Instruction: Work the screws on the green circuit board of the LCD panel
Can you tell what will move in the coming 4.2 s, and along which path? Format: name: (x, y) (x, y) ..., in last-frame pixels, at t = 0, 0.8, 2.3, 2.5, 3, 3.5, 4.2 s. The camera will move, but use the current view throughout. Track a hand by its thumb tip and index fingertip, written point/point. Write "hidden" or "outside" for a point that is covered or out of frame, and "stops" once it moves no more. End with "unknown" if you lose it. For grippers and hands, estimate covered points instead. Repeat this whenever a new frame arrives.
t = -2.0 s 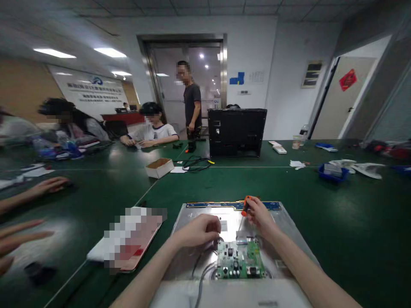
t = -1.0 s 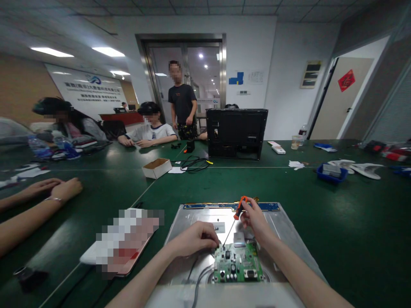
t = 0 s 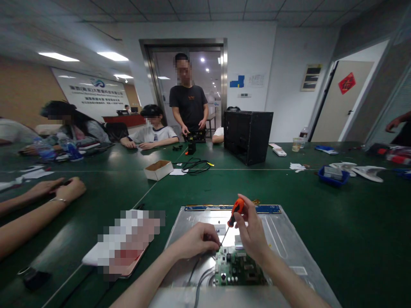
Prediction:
right hand: (234, 212)/(235, 197) (231, 220)/(229, 203) (224, 228)/(224, 204) (227, 226)/(225, 202) (226, 225)/(226, 205) stops

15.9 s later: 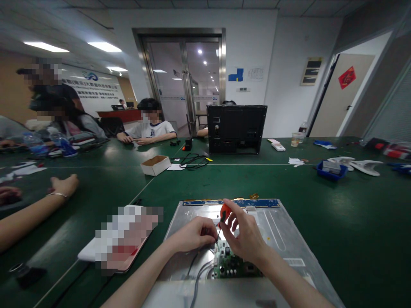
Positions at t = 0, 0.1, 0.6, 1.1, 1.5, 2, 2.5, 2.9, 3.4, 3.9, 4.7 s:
right hand: (223, 224)/(223, 199) (223, 223)/(223, 200) (224, 225)/(223, 199) (222, 223)/(222, 201) (224, 223)/(222, 200) (224, 224)/(221, 202) (220, 217)/(216, 201) (226, 214)/(221, 194) (224, 217)/(223, 201) stops

